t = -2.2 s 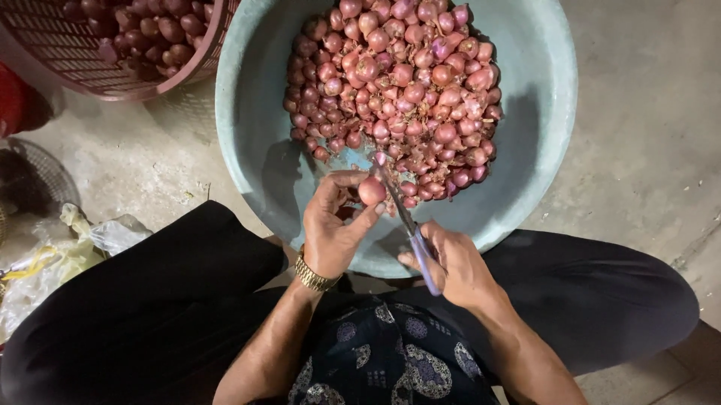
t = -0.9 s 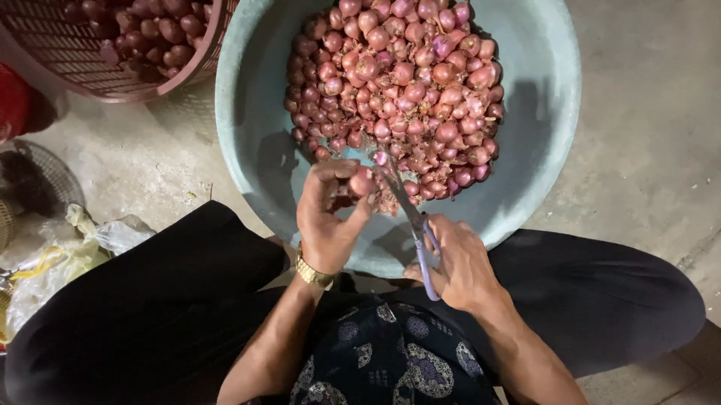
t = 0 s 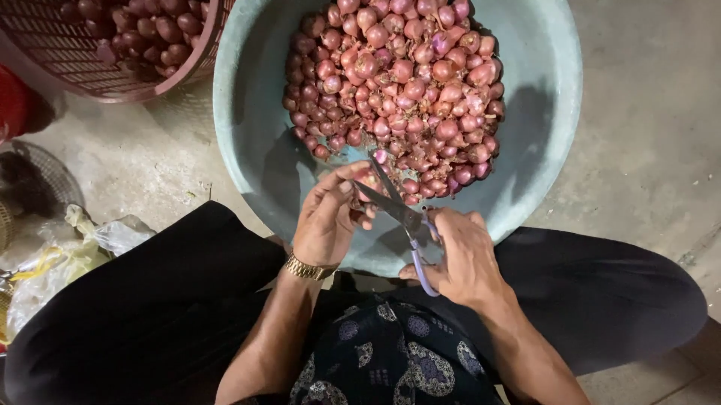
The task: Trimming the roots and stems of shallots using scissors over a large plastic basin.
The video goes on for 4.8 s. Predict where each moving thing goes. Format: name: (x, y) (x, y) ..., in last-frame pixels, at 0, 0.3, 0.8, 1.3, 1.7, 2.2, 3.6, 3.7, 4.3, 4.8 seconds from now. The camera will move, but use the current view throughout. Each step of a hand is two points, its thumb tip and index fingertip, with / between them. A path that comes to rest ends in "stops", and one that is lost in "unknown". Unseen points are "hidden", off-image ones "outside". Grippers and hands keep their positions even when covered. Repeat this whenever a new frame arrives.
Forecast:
purple-handled scissors: (411, 225) (413, 227) (420, 219) (409, 229) (406, 230) (423, 211) (408, 220) (409, 217) (407, 226) (410, 221)
left hand: (348, 184)/(365, 162) (353, 182)/(372, 180) (359, 197)/(368, 164) (363, 189)/(366, 166) (361, 182)/(368, 174) (297, 112)/(282, 97) (378, 196)/(366, 168) (375, 196)/(369, 166) (364, 193)/(362, 165) (364, 181)/(365, 158)
right hand: (392, 280)/(429, 237) (404, 261)/(427, 242) (410, 255)/(428, 241) (395, 277)/(422, 241) (400, 258)/(415, 261) (417, 237)/(416, 241) (400, 251)/(426, 241) (401, 249)/(424, 237) (395, 267)/(414, 236) (401, 249)/(414, 251)

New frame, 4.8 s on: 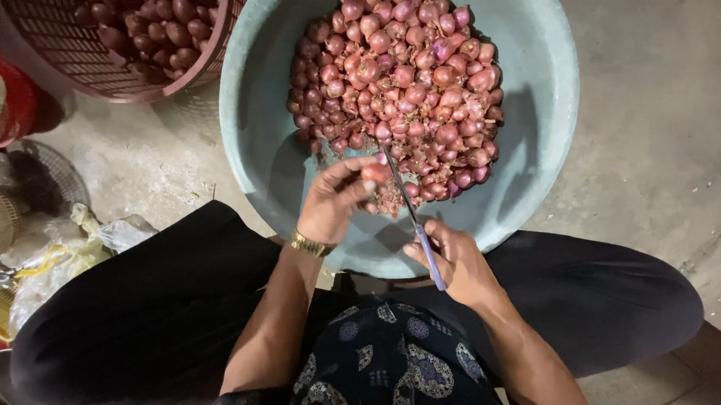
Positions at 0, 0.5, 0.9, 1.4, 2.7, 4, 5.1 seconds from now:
red shallot: hidden hidden hidden (377, 162) (376, 189) (226, 84) hidden
left hand: (372, 181)/(373, 158) (326, 130)/(322, 126) (338, 169)/(333, 158) (369, 166)/(375, 139) (374, 195)/(374, 172) (254, 98)/(259, 88) (385, 180)/(385, 161)
right hand: (407, 249)/(419, 251) (415, 234)/(422, 245) (408, 238)/(417, 243) (412, 251)/(424, 232) (410, 248)/(419, 239) (410, 239)/(418, 253) (399, 264)/(424, 230)

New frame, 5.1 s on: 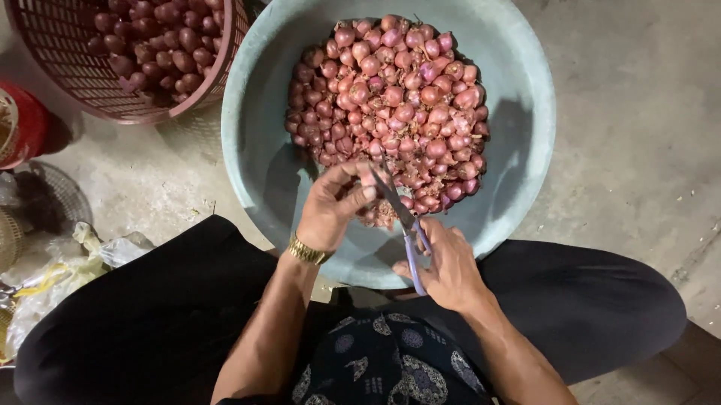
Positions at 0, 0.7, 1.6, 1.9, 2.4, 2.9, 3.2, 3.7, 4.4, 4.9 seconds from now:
purple-handled scissors: (410, 228) (411, 225) (417, 225) (427, 214) (426, 209) (413, 230) (406, 233) (404, 236) (408, 233) (421, 216)
red shallot: (370, 177) (364, 189) (334, 160) hidden hidden hidden hidden hidden hidden hidden
red shallot: hidden hidden hidden hidden hidden (365, 178) (369, 198) (377, 212) (369, 195) (180, 65)
left hand: (372, 186)/(372, 168) (363, 195)/(363, 168) (314, 159)/(325, 153) (324, 121)/(320, 103) (357, 132)/(360, 118) (367, 183)/(369, 160) (375, 206)/(370, 188) (384, 222)/(376, 204) (363, 190)/(364, 180) (256, 105)/(266, 78)
right hand: (390, 268)/(414, 234) (404, 253)/(414, 252) (415, 271)/(409, 241) (425, 250)/(411, 235) (412, 242)/(417, 240) (396, 267)/(416, 238) (391, 270)/(409, 245) (399, 259)/(409, 261) (396, 266)/(414, 248) (411, 243)/(417, 247)

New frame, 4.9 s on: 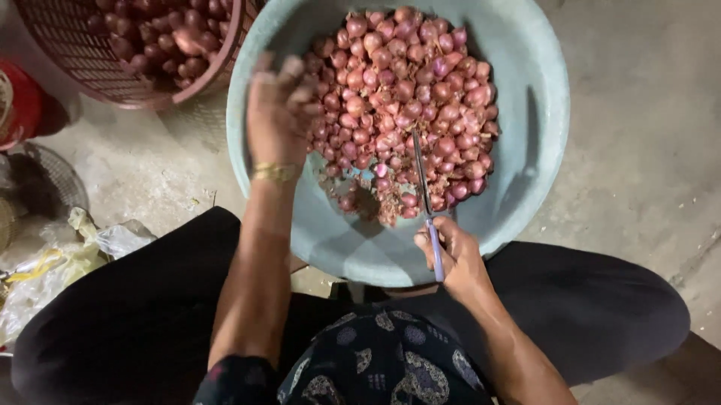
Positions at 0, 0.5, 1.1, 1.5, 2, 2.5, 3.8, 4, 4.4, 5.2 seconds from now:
purple-handled scissors: (428, 210) (422, 210) (414, 227) (410, 229) (424, 218) (415, 225) (431, 208) (426, 206) (426, 208) (413, 224)
red shallot: hidden (367, 122) (376, 185) (376, 195) (368, 179) (377, 174) (242, 115) (171, 30) hidden hidden
left hand: (265, 87)/(276, 60) (364, 118)/(364, 109) (395, 193)/(382, 190) (385, 198)/(379, 194) (370, 188)/(368, 149) (365, 183)/(374, 154) (237, 114)/(244, 117) (286, 101)/(287, 89) (352, 162)/(353, 152) (368, 182)/(368, 151)
right hand: (416, 238)/(422, 241) (408, 239)/(418, 245) (396, 261)/(425, 231) (403, 258)/(416, 254) (419, 248)/(422, 238) (394, 265)/(429, 237) (422, 235)/(424, 234) (421, 236)/(421, 232) (416, 232)/(421, 241) (395, 264)/(419, 236)

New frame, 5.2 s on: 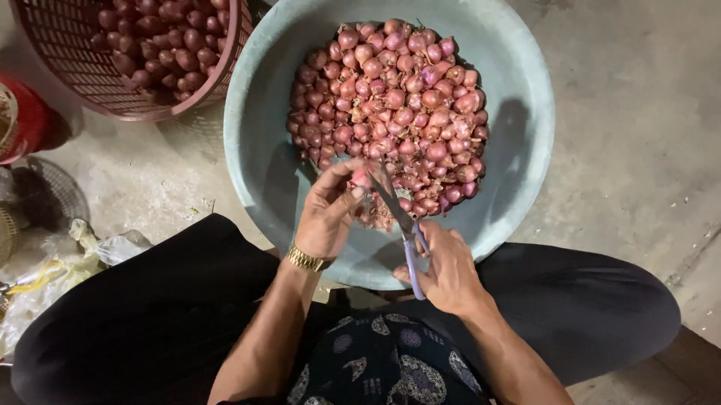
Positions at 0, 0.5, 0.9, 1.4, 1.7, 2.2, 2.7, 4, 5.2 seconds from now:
purple-handled scissors: (408, 230) (409, 231) (413, 231) (406, 231) (416, 223) (405, 232) (408, 230) (500, 190) (483, 196)
red shallot: (363, 178) (374, 191) (361, 185) (360, 187) (365, 188) (363, 188) (376, 204) (395, 204) (219, 315)
left hand: (362, 189)/(361, 159) (367, 203)/(368, 180) (355, 194)/(361, 162) (370, 200)/(366, 171) (361, 191)/(372, 172) (370, 193)/(364, 176) (388, 217)/(379, 202) (384, 203)/(406, 203) (225, 309)/(225, 317)
right hand: (391, 269)/(415, 241) (398, 259)/(416, 255) (399, 261)/(421, 251) (394, 262)/(415, 250) (405, 253)/(416, 245) (387, 278)/(418, 244) (400, 259)/(418, 256) (439, 221)/(450, 214) (467, 214)/(475, 202)

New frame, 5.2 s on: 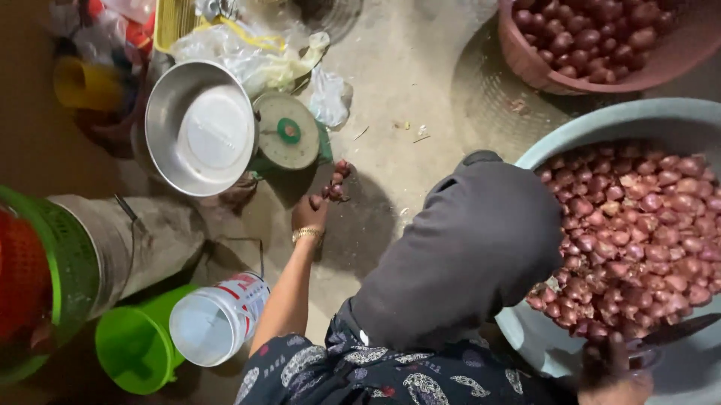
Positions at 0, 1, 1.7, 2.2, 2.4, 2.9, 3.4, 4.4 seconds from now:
purple-handled scissors: (653, 342) (681, 354) (690, 346) (672, 341) (651, 334) (585, 314) (590, 314) (602, 316)
small handful of shallots: hidden hidden hidden hidden (566, 226) (603, 264) (589, 268) (602, 261)
left hand: (324, 202)/(317, 207) (397, 155)/(405, 88) (488, 211)/(492, 209) (529, 229)/(531, 223) (568, 239)/(573, 223) (603, 285)/(595, 275) (597, 289)/(605, 266) (617, 284)/(624, 253)
right hand: (621, 340)/(632, 337) (625, 353)/(636, 347) (642, 332)/(635, 338) (625, 333)/(615, 332) (605, 331)/(603, 330) (550, 337)/(586, 326) (573, 335)/(574, 341) (572, 332)/(596, 326)

